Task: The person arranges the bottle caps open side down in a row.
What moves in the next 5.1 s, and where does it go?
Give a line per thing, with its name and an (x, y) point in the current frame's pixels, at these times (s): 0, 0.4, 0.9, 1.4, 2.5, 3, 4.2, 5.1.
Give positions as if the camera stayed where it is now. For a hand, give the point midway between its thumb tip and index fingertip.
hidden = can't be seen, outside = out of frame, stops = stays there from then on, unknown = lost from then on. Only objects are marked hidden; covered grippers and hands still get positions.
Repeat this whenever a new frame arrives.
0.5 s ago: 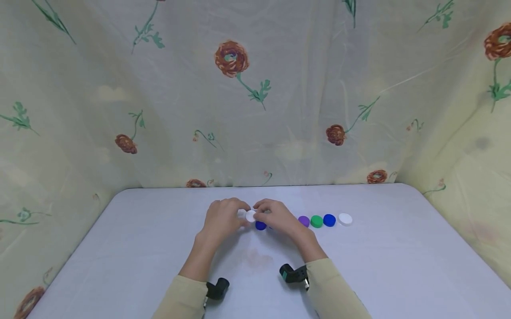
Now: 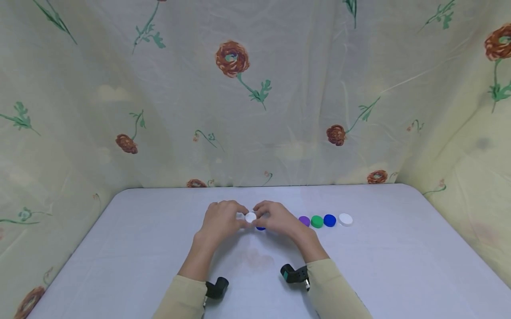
left hand: (255, 215) (256, 215) (254, 216) (252, 219) (250, 219) (241, 218) (228, 219) (235, 218)
right hand: (259, 217) (258, 215) (258, 216) (256, 218) (256, 219) (251, 219) (238, 218) (238, 217)

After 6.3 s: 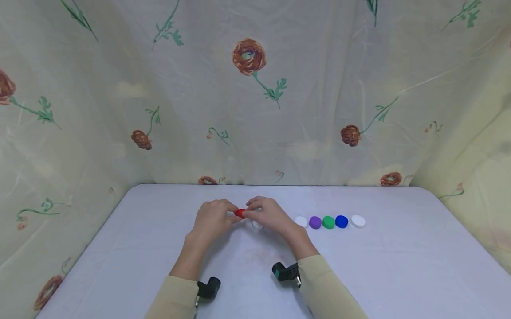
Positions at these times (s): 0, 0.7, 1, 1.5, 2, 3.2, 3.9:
red bottle cap: (240, 214) (242, 214) (243, 211) (243, 212) (242, 214) (243, 220) (244, 224)

